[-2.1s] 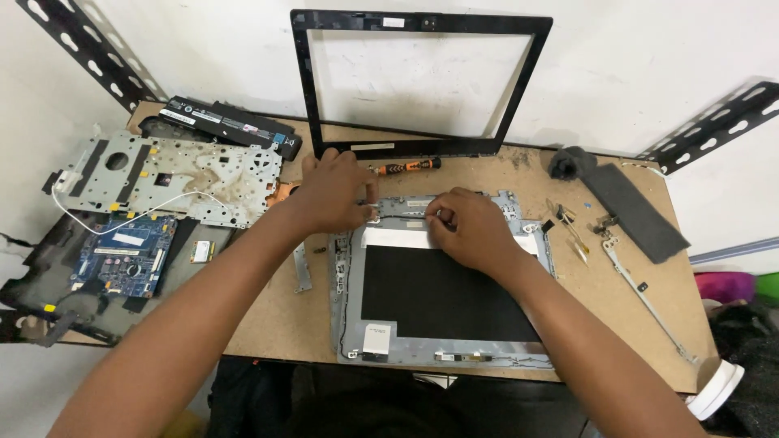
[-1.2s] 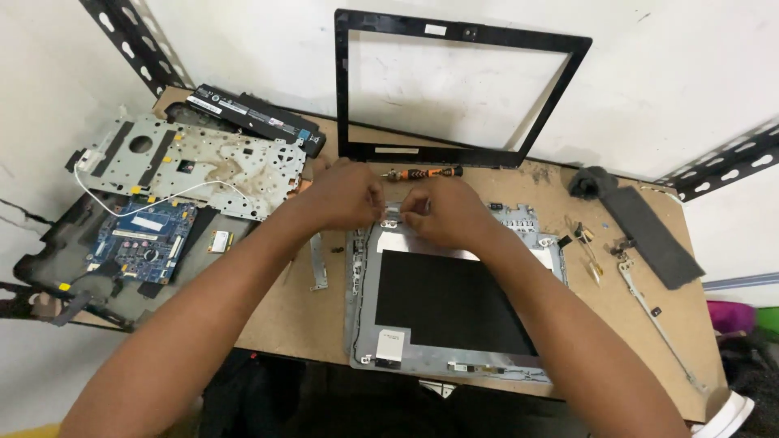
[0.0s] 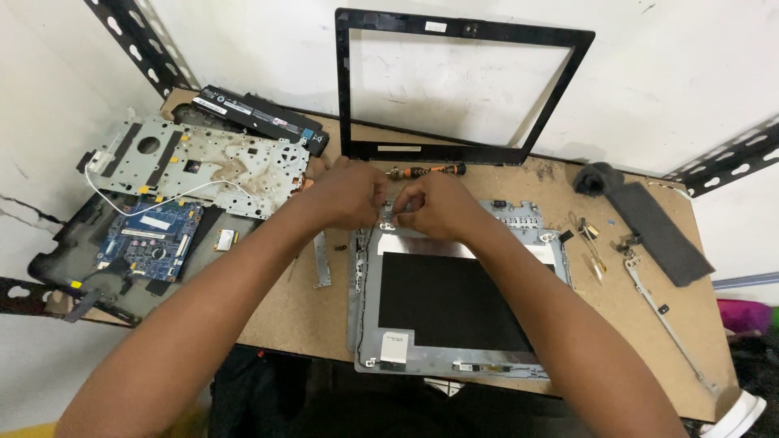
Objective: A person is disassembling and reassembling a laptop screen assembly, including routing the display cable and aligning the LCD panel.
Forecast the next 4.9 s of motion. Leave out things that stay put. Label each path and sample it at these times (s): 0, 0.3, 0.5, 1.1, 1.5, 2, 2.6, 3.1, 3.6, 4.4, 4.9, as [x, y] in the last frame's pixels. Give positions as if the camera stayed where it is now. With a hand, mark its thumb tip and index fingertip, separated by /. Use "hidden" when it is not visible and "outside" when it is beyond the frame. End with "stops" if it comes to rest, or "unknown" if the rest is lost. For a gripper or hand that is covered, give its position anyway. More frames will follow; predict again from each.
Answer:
left hand: [372, 215]/[375, 209] [376, 213]/[371, 215] [383, 212]/[384, 217] [387, 204]/[387, 208] [388, 204]/[386, 205] [385, 202]/[387, 197] [379, 207]/[395, 193] [382, 210]/[394, 193] stops

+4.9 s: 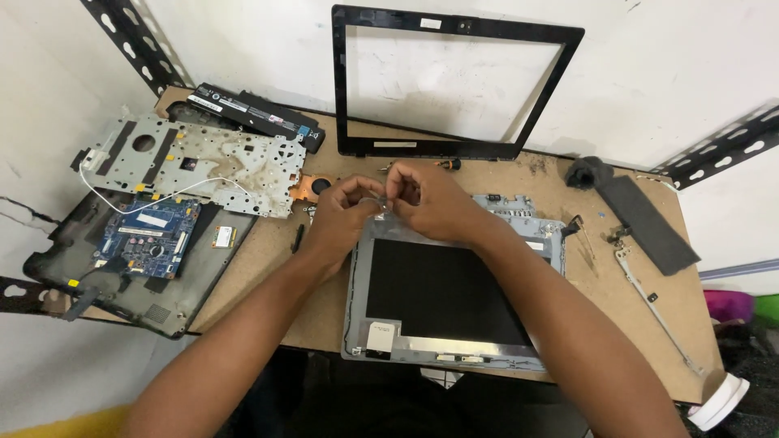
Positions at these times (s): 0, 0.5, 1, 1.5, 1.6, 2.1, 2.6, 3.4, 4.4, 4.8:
left hand: [385, 205]/[392, 189] [380, 203]/[390, 189] [382, 209]/[395, 197] [382, 210]/[392, 192] [386, 206]/[391, 193] [393, 206]/[387, 196] [394, 207]/[384, 197] [390, 205]/[380, 198] [389, 207]/[389, 200] [390, 211]/[389, 205]
right hand: [388, 205]/[391, 202] [381, 208]/[387, 203] [390, 206]/[390, 199] [442, 222]/[436, 211] [445, 220]/[439, 210] [462, 214]/[454, 206] [497, 216]/[484, 204] [564, 203]/[560, 200] [582, 242]/[581, 226] [583, 231]/[577, 223]

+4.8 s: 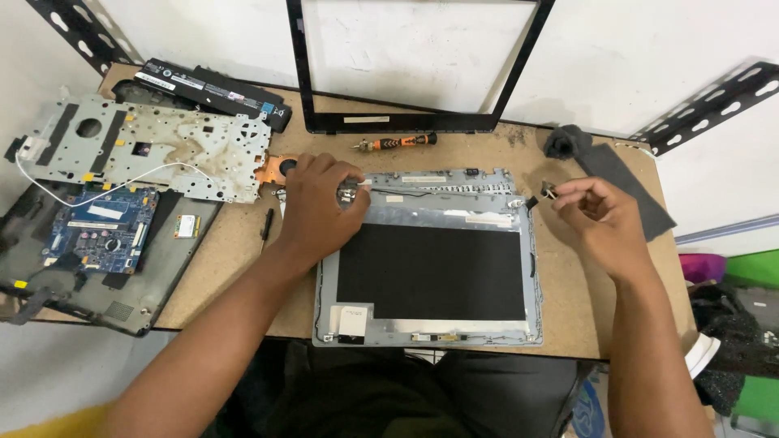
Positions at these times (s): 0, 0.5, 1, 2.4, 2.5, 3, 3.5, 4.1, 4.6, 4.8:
display cable with connector: [548, 192] [554, 192] [541, 198] [514, 192] [513, 192] [524, 194] [535, 193] [545, 192] [551, 191] [545, 183]
left hand: [363, 189]/[361, 183] [362, 191]/[359, 183] [362, 192]/[360, 184] [365, 194]/[360, 190] [364, 194]/[361, 190] [365, 194]/[361, 190] [400, 198]/[402, 191] [526, 182]/[516, 192] [528, 204]/[525, 188] [525, 187]/[530, 177]
right hand: [561, 201]/[555, 194] [573, 200]/[561, 205] [566, 202]/[540, 201] [517, 212]/[517, 190] [520, 211]/[518, 188] [527, 210]/[527, 191] [529, 217]/[527, 194] [531, 218]/[532, 197] [530, 216]/[534, 207] [527, 217]/[530, 210]

